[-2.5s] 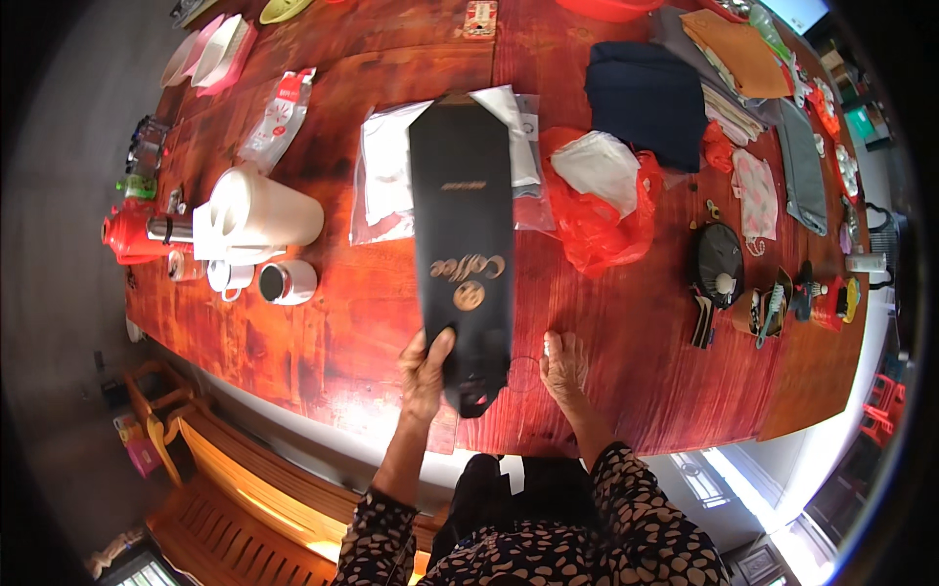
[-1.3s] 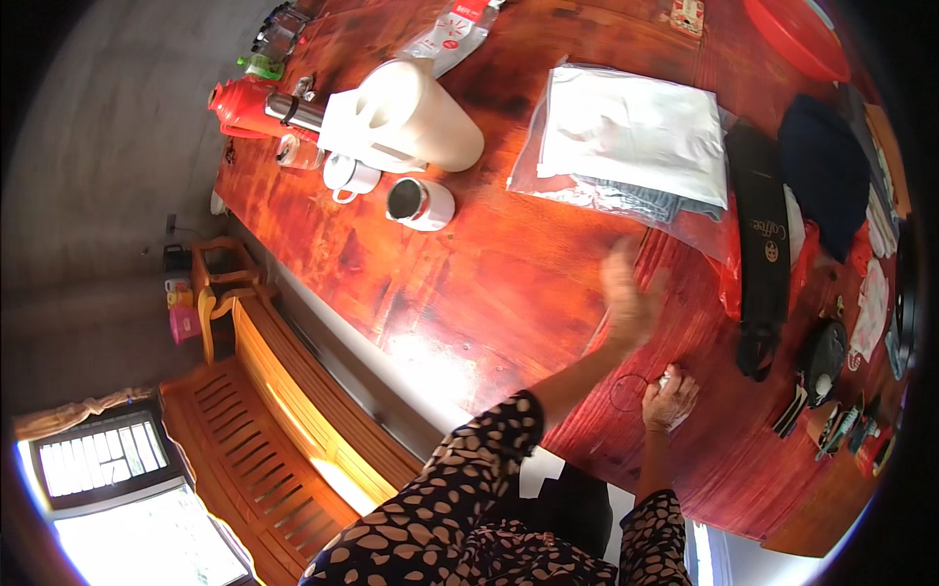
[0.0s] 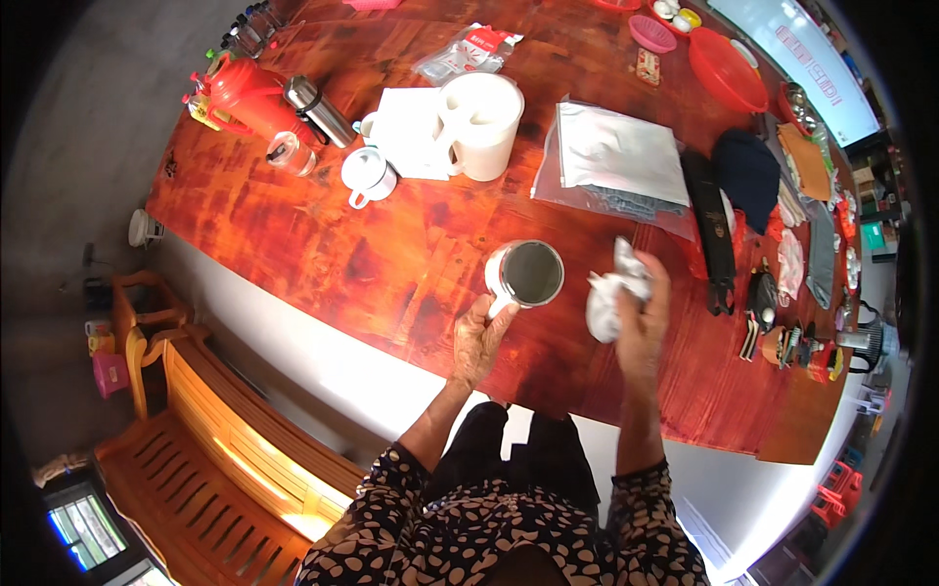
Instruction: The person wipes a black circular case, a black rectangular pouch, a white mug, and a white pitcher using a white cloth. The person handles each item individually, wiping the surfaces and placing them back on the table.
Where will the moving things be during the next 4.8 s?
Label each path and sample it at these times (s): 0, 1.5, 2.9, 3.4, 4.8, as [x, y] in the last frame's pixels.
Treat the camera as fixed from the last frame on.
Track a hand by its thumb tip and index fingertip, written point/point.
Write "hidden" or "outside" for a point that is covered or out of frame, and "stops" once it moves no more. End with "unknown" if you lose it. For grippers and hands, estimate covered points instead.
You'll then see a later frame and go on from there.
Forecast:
white mug with black lid: [522, 275] [696, 430] [630, 426] [641, 453] [620, 399]
white wiping cloth: [615, 293] [731, 353] [715, 391] [729, 460] [675, 530]
left hand: [512, 307]/[506, 301] [666, 456]/[641, 455] [569, 468]/[554, 446] [577, 493]/[549, 478] [552, 443]/[590, 357]
right hand: [622, 295]/[635, 263] [748, 341]/[729, 319] [724, 393]/[715, 334] [752, 449]/[750, 390] [671, 521]/[729, 499]

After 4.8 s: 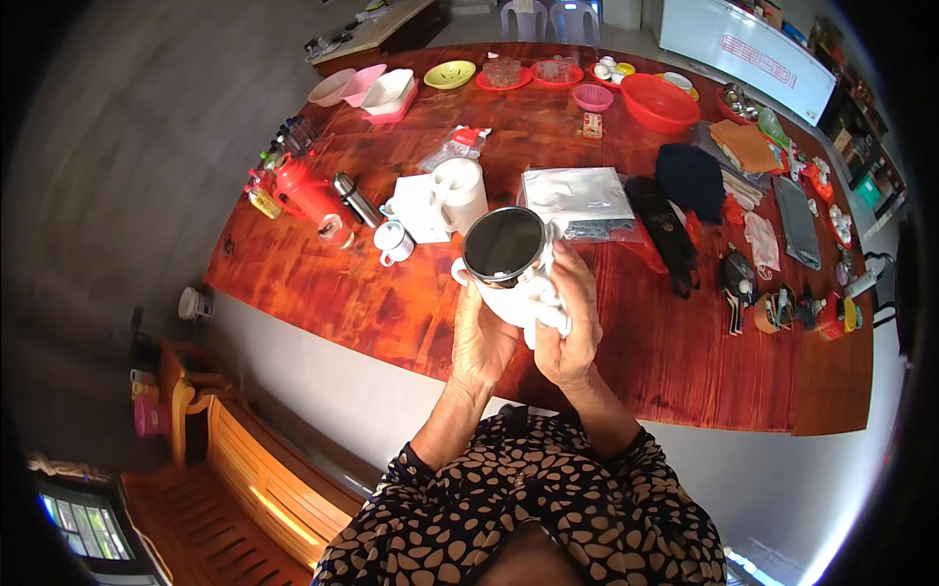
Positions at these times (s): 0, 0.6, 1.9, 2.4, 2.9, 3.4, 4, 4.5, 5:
white mug with black lid: [509, 267] [456, 300] [494, 313] [630, 313] [678, 338] [637, 307] [606, 300] [612, 344] [616, 360]
white wiping cloth: [547, 305] [504, 288] [532, 308] [666, 326] [713, 362] [678, 308] [652, 312] [661, 325] [674, 343]
left hand: [466, 279]/[490, 253] [400, 303]/[456, 269] [451, 297]/[492, 277] [588, 265]/[641, 271] [666, 320]/[692, 311] [616, 296]/[643, 284] [570, 310]/[603, 266] [571, 389]/[600, 284] [575, 397]/[614, 298]
right hand: [545, 304]/[560, 261] [500, 267]/[480, 241] [533, 334]/[535, 299] [678, 318]/[688, 290] [728, 357]/[728, 341] [693, 300]/[688, 287] [669, 297]/[657, 277] [675, 300]/[652, 285] [685, 335]/[672, 315]

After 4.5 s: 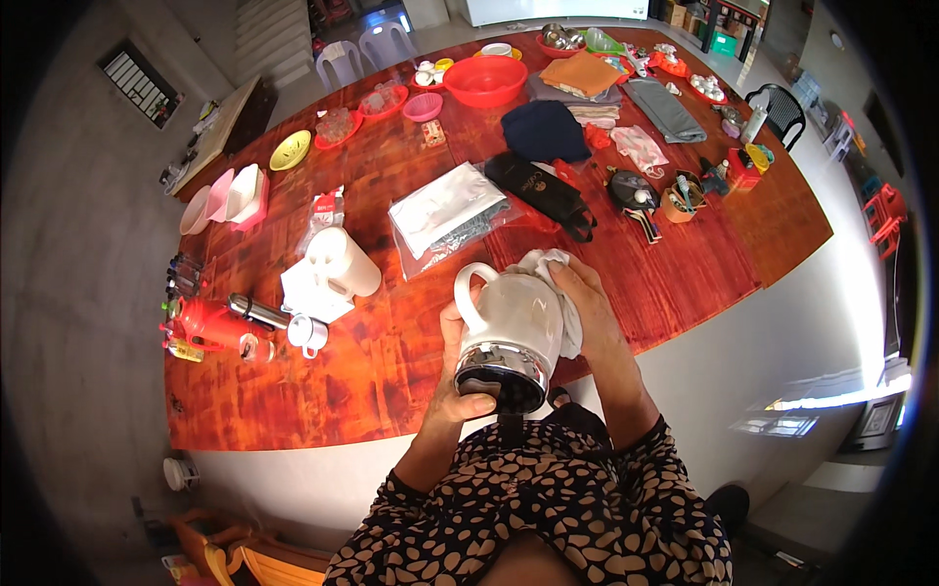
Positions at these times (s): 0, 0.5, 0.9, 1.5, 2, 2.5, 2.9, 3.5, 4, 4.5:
white mug with black lid: [511, 337] [523, 349] [537, 359] [525, 363] [528, 360] [587, 346] [637, 336] [647, 261] [664, 244] [667, 268]
white wiping cloth: [555, 290] [575, 300] [580, 319] [563, 325] [566, 331] [627, 338] [666, 298] [669, 265] [676, 237] [676, 237]
left hand: [490, 399]/[475, 288] [498, 404]/[495, 293] [512, 418]/[506, 300] [510, 422]/[499, 298] [525, 423]/[497, 300] [581, 385]/[567, 287] [625, 375]/[632, 294] [643, 284]/[622, 228] [665, 260]/[636, 217] [668, 277]/[646, 223]
right hand: [555, 261]/[526, 261] [580, 288]/[560, 276] [585, 285]/[553, 294] [561, 330]/[543, 298] [563, 350]/[552, 323] [620, 353]/[618, 322] [661, 304]/[666, 280] [676, 252]/[663, 233] [681, 233]/[669, 225] [683, 241]/[675, 216]

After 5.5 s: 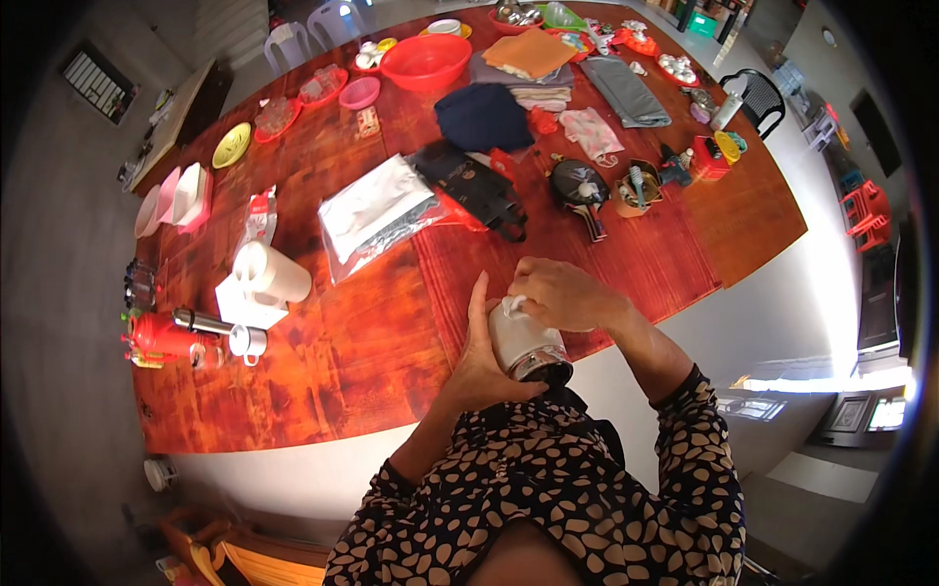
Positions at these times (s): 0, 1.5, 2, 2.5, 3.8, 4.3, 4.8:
white mug with black lid: [527, 343] [438, 337] [429, 331] [454, 314] [383, 275] [387, 288] [352, 270]
white wiping cloth: [516, 306] [485, 323] [477, 333] [487, 284] [385, 310] [421, 262] [385, 314]
left hand: [542, 387]/[481, 275] [450, 384]/[392, 280] [427, 366]/[389, 282] [405, 345]/[404, 294] [335, 317]/[379, 318] [384, 312]/[385, 326] [332, 296]/[334, 294]
right hand: [526, 303]/[522, 304] [462, 302]/[441, 296] [469, 342]/[452, 298] [486, 327]/[485, 246] [381, 338]/[360, 320] [437, 227]/[426, 203] [390, 339]/[422, 263]

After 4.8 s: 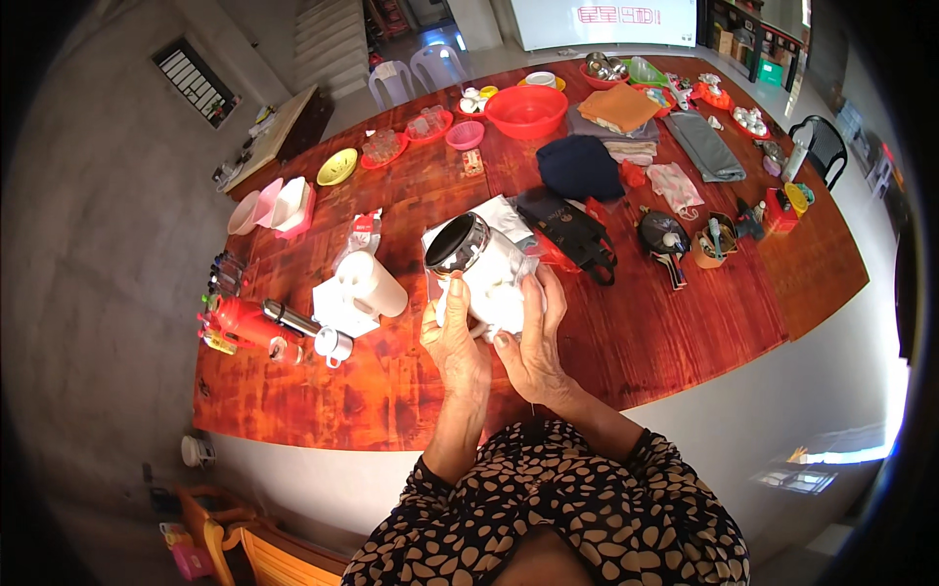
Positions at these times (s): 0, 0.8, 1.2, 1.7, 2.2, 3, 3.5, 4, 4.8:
white mug with black lid: [477, 267] [476, 247] [493, 263] [510, 274] [515, 315] [525, 312] [523, 299] [488, 282] [505, 297]
white wiping cloth: [503, 305] [509, 331] [517, 273] [536, 259] [484, 295] [510, 277] [539, 251] [479, 303] [555, 318]
left hand: [456, 285]/[456, 286] [451, 276]/[454, 274] [484, 284]/[487, 280] [501, 292]/[497, 287] [493, 307]/[502, 329] [516, 305]/[501, 332] [499, 298]/[496, 333] [452, 295]/[475, 309] [467, 285]/[463, 300]
right hand: [504, 326]/[539, 265] [522, 295]/[506, 293] [527, 279]/[542, 235] [543, 251]/[536, 227] [497, 305]/[494, 287] [531, 283]/[512, 266] [538, 241]/[528, 233] [484, 320]/[473, 299] [545, 264]/[519, 248]

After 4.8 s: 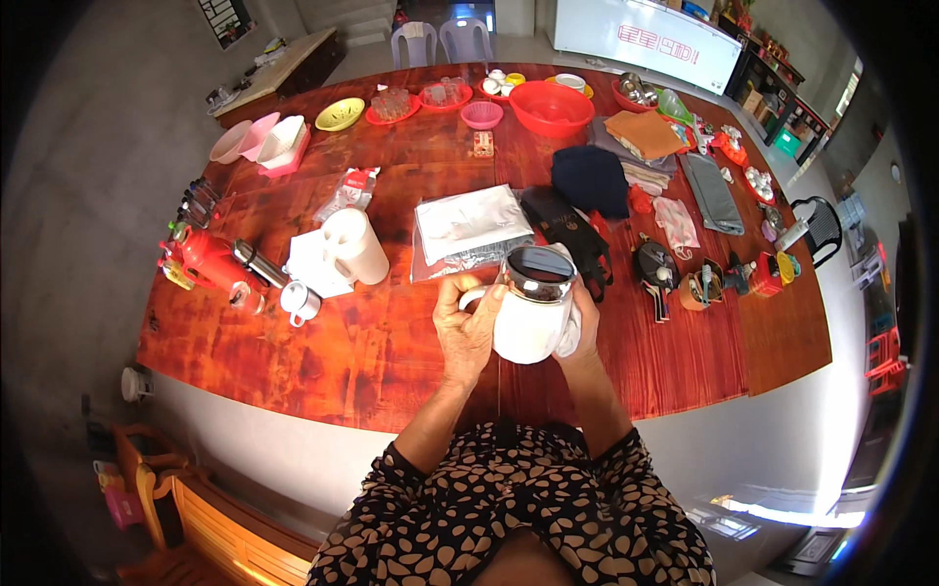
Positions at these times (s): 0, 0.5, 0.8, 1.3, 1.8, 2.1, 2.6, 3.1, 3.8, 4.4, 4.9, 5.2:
white mug with black lid: [533, 305] [513, 291] [510, 324] [509, 318] [496, 326] [478, 311] [489, 321] [480, 315] [467, 310] [437, 292] [460, 311] [468, 326]
white wiping cloth: [569, 334] [562, 316] [562, 305] [569, 308] [557, 317] [583, 314] [571, 353] [576, 352] [533, 351] [500, 374] [534, 333] [541, 375]
left hand: [496, 283]/[485, 297] [540, 336]/[504, 271] [522, 386]/[497, 273] [477, 350]/[474, 284] [495, 356]/[483, 299] [468, 341]/[454, 288] [498, 357]/[461, 286] [497, 356]/[451, 282] [435, 324]/[441, 279] [373, 312]/[423, 246] [380, 330]/[437, 259] [384, 337]/[466, 265]
right hand: [573, 278]/[548, 254] [557, 330]/[571, 281] [568, 303]/[544, 272] [543, 285]/[533, 265] [547, 309]/[535, 287] [579, 302]/[576, 281] [556, 333]/[540, 309] [565, 323]/[552, 299] [537, 335]/[539, 296] [497, 382]/[516, 329] [546, 328]/[538, 284] [534, 316]/[522, 306]

